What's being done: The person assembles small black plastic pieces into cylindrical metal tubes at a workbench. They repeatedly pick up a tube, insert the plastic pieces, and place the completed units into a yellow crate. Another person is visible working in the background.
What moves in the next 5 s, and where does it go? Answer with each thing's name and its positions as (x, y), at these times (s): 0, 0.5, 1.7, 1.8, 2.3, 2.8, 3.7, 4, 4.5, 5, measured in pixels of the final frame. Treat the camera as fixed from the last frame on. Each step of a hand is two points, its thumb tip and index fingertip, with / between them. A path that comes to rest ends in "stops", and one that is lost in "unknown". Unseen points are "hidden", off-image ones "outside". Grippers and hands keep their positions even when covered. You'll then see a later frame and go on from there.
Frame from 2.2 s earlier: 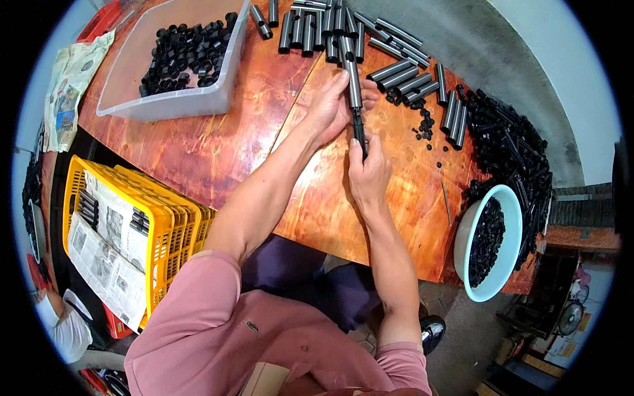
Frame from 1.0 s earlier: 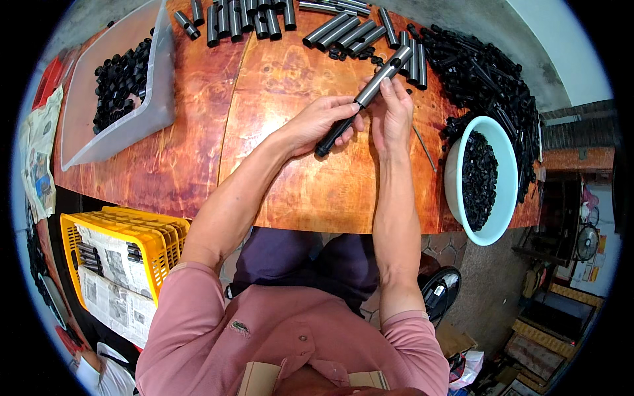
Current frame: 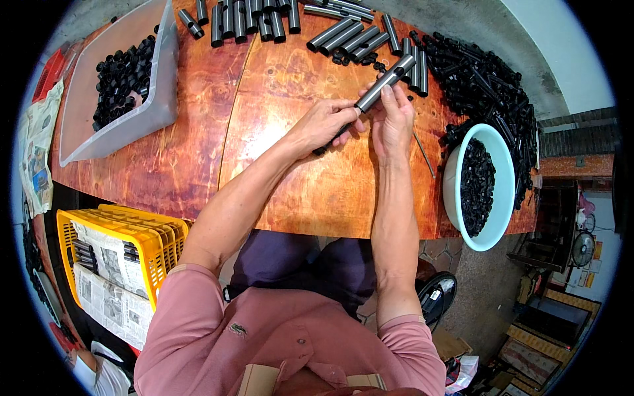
metal tube with side hole: (384, 83) (384, 85) (255, 68) (261, 71) (287, 78) (285, 77) stops
long black plastic insert: (335, 134) (335, 134) (294, 111) (307, 118) (313, 123) (312, 120) (307, 117) (307, 114) (315, 118) (310, 109)
left hand: (357, 111)/(360, 128) (355, 113)/(358, 127) (224, 51)/(250, 48) (230, 53)/(258, 52) (251, 52)/(281, 56) (251, 54)/(281, 58) (251, 54)/(280, 60) (247, 54)/(277, 58) (252, 56)/(281, 62) (259, 57)/(290, 63)
right hand: (387, 85)/(379, 82) (385, 86)/(376, 84) (303, 120)/(312, 98) (313, 118)/(328, 90) (330, 118)/(349, 82) (334, 111)/(351, 80) (300, 117)/(309, 112) (301, 115)/(308, 108) (346, 106)/(353, 84) (346, 111)/(357, 82)

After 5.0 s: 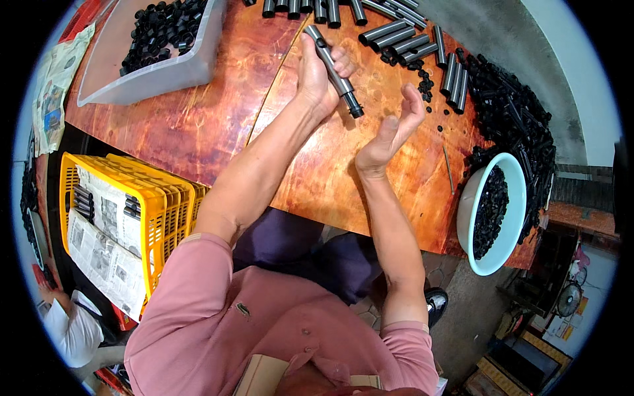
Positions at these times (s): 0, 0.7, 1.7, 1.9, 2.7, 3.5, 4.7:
metal tube with side hole: (329, 60) (352, 69) (330, 59) (329, 59) (353, 85) (358, 95) (356, 90)
long black plastic insert: (350, 100) (367, 112) (351, 99) (349, 98) (364, 130) (367, 136) (371, 129)
left hand: (310, 37)/(340, 51) (337, 41)/(353, 48) (311, 31)/(330, 36) (312, 32)/(329, 38) (330, 50)/(357, 59) (336, 59)/(362, 72) (339, 49)/(358, 67)
right hand: (392, 110)/(405, 85) (410, 98)/(392, 85) (344, 101)/(349, 99) (342, 99)/(351, 99) (414, 101)/(389, 91) (417, 98)/(394, 90) (421, 94)/(389, 86)

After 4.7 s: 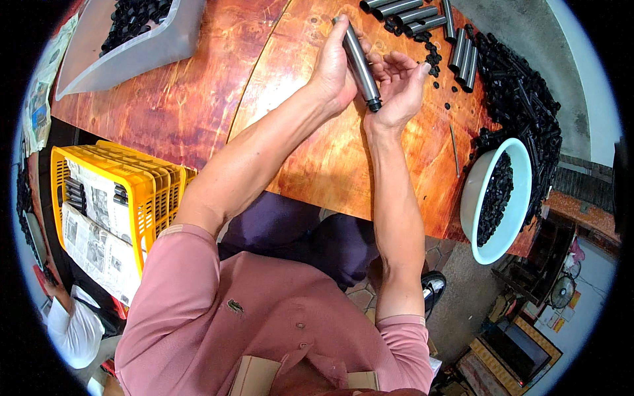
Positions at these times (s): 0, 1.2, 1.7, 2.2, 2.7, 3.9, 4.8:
metal tube with side hole: (358, 59) (354, 57) (349, 57) (351, 63) (356, 64) (381, 65) (384, 74)
long black plastic insert: (373, 103) (361, 103) (354, 104) (354, 111) hidden (363, 107) (361, 114)
thin metal rod tool: (455, 148) (455, 148) (455, 148) (455, 148) (455, 148) (447, 80) (429, 85)
left hand: (339, 14)/(360, 35) (333, 14)/(362, 33) (327, 11)/(360, 17) (333, 15)/(366, 29) (337, 17)/(369, 32) (385, 41)/(398, 50) (393, 56)/(401, 57)
right hand: (431, 68)/(395, 57) (427, 72)/(395, 58) (410, 68)/(385, 58) (399, 69)/(382, 59) (390, 67)/(387, 59) (466, 83)/(459, 79) (424, 83)/(430, 78)

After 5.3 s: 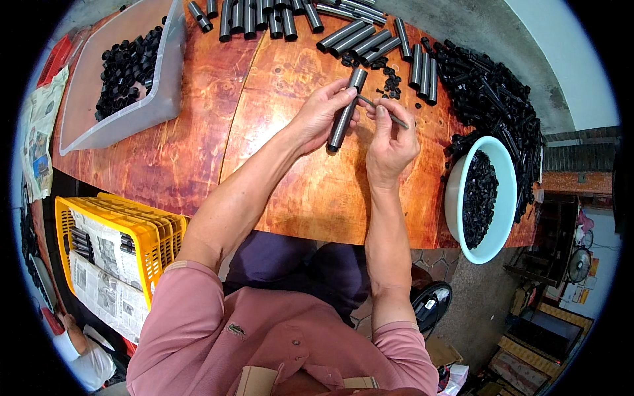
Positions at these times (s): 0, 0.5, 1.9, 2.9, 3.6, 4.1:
thin metal rod tool: (382, 111) (386, 105) (396, 109) (378, 110) (381, 109) (385, 107)
left hand: (353, 87)/(360, 87) (347, 85)/(357, 92) (334, 81)/(352, 92) (348, 85)/(356, 91) (348, 86)/(356, 93) (344, 80)/(354, 95)
right hand: (382, 108)/(382, 103) (391, 101)/(390, 97) (402, 107)/(400, 102) (379, 108)/(378, 102) (383, 103)/(378, 101) (398, 106)/(391, 102)

